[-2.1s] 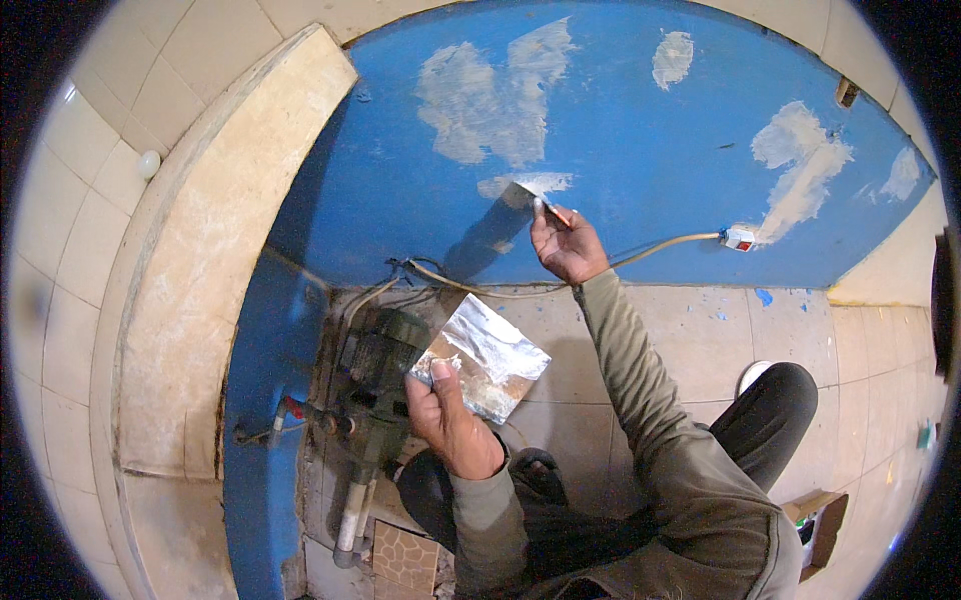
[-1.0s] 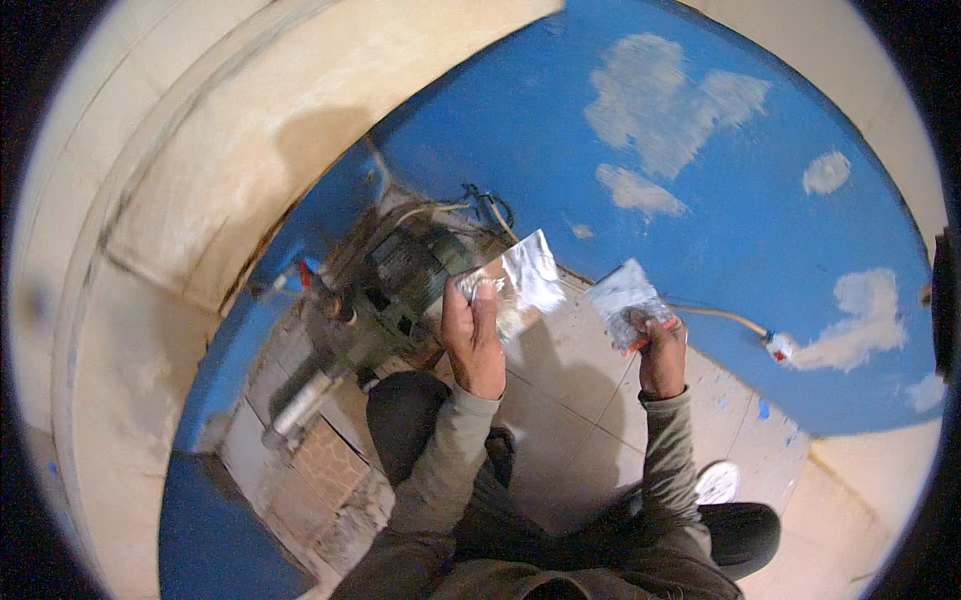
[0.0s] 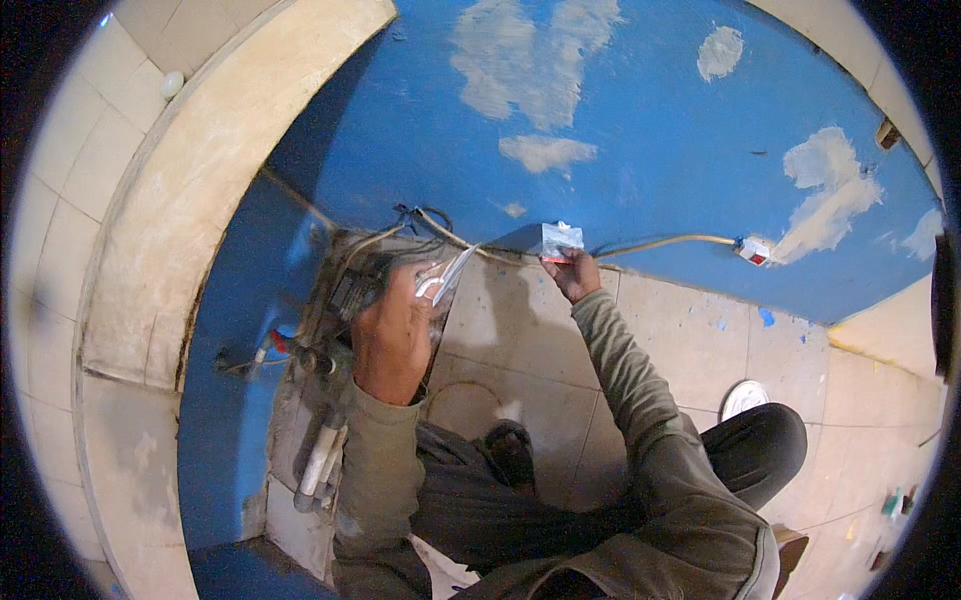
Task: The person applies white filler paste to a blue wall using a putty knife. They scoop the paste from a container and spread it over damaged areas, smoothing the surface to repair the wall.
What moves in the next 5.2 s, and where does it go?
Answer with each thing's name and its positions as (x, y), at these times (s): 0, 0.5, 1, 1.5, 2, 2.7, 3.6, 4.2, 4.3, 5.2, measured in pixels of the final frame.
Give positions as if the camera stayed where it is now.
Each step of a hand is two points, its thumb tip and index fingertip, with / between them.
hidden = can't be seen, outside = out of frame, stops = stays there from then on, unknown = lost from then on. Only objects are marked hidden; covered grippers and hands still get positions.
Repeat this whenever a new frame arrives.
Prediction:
putty knife with red grip: (560, 242) (567, 226) (567, 239) (573, 243) (584, 185) (563, 213) (649, 209) (568, 204) (528, 232) (623, 240)
wide metal scraper plate smeared with filler: (447, 276) (460, 285) (470, 288) (475, 286) (481, 281) (479, 285) (484, 271) (492, 282) (493, 278) (522, 271)
left hand: (428, 292)/(427, 271) (434, 311)/(434, 281) (446, 318)/(446, 283) (457, 315)/(454, 280) (461, 309)/(458, 279) (462, 308)/(461, 276) (464, 294)/(466, 265) (448, 254)/(461, 244) (446, 254)/(461, 244) (502, 292)/(508, 276)
right hand: (566, 247)/(558, 239) (578, 225)/(570, 221) (573, 246)/(565, 240) (581, 244)/(573, 238) (596, 187)/(582, 178) (576, 216)/(568, 209) (666, 229)/(650, 217) (588, 238)/(563, 206) (567, 248)/(534, 224) (650, 261)/(612, 237)

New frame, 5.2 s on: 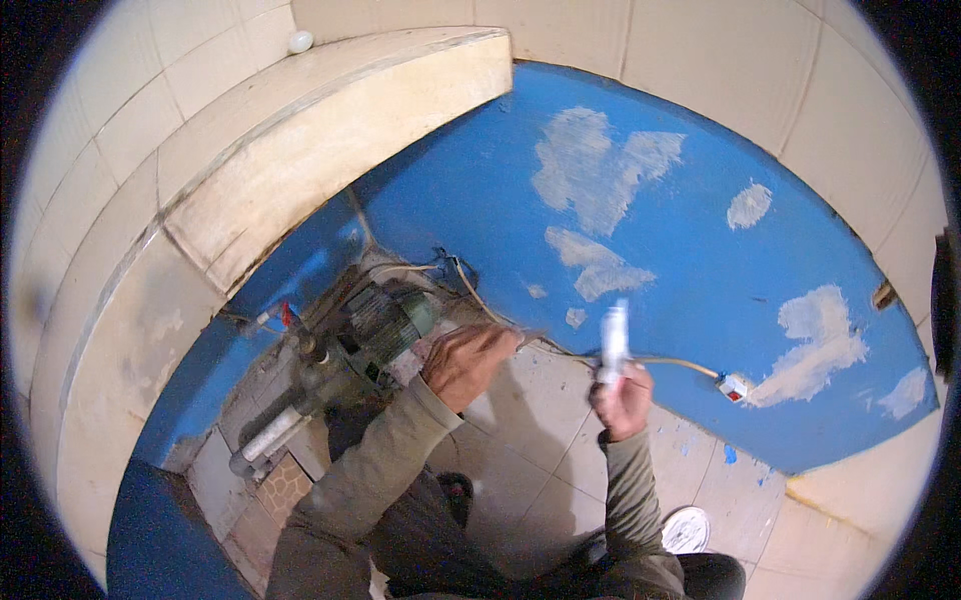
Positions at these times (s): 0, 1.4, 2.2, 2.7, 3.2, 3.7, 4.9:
putty knife with red grip: (614, 342) (544, 217) (676, 251) (542, 226) (603, 207) (557, 228) (589, 252)
wide metal scraper plate smeared with filler: (524, 339) (540, 387) (539, 396) (536, 381) (540, 388) (548, 393) (549, 396)
left hand: (502, 351)/(512, 339) (518, 409)/(518, 390) (513, 415)/(521, 398) (510, 399)/(522, 382) (515, 401)/(527, 385) (522, 406)/(534, 390) (527, 411)/(531, 394)
right hand: (631, 366)/(606, 337) (560, 242)/(553, 217) (692, 283)/(663, 246) (563, 254)/(556, 234) (629, 235)/(600, 208) (576, 258)/(550, 230) (609, 286)/(585, 254)

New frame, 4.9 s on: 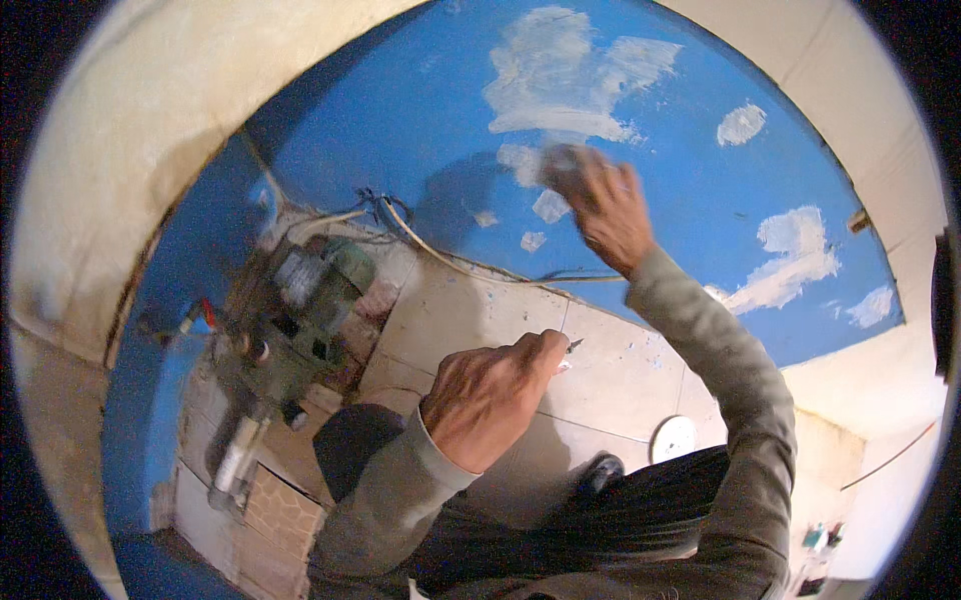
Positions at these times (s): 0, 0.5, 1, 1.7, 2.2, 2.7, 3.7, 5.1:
putty knife with red grip: (559, 168) (581, 122) (626, 189) (645, 171) (642, 183) (610, 180) (639, 196) (655, 405)
wide metal scraper plate smeared with filler: (571, 349) (530, 359) (545, 361) (416, 400) (404, 403) (422, 416) (428, 414) (652, 393)
left hand: (547, 372)/(549, 351) (512, 375)/(525, 345) (519, 382)/(531, 350) (396, 423)/(391, 390) (383, 429)/(378, 394) (394, 437)/(391, 409) (404, 437)/(401, 405) (650, 360)/(642, 366)
right hand: (584, 205)/(555, 171) (606, 161)/(591, 123) (629, 232)/(630, 177) (638, 196)/(654, 155) (643, 209)/(637, 167) (609, 203)/(610, 163) (622, 223)/(641, 183) (673, 402)/(659, 396)

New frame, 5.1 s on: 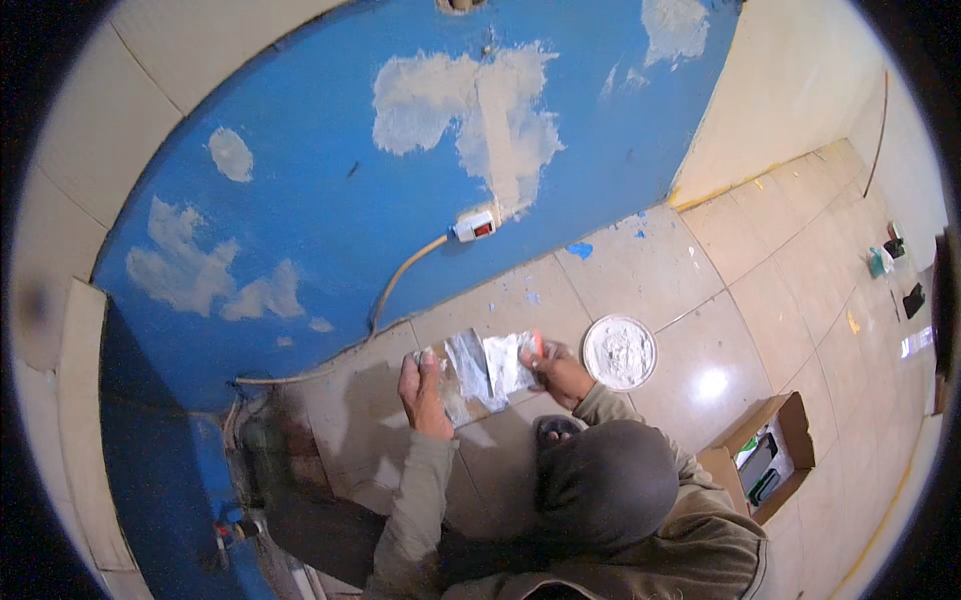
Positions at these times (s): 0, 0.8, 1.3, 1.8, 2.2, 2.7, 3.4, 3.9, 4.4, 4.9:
putty knife with red grip: (512, 361) (569, 350) (552, 364) (519, 391) (528, 368) (498, 365) (513, 342) (510, 373) (509, 331) (529, 328)
wide metal scraper plate smeared with filler: (467, 372) (494, 337) (513, 339) (518, 333) (474, 334) (473, 345) (507, 350) (486, 342) (510, 360) (484, 356)
left hand: (429, 353)/(436, 358) (458, 313)/(465, 313) (482, 310)/(488, 321) (492, 311)/(493, 313) (437, 314)/(441, 321) (457, 329)/(453, 332) (497, 336)/(491, 335) (467, 330)/(468, 337) (492, 339)/(494, 346) (455, 335)/(462, 340)
right hand: (524, 347)/(516, 346) (577, 363)/(573, 354) (549, 334)/(530, 330) (518, 374)/(510, 379) (540, 399)/(537, 369) (519, 388)/(500, 361) (526, 361)/(517, 336) (520, 390)/(509, 368) (522, 352)/(512, 327) (550, 325)/(542, 317)

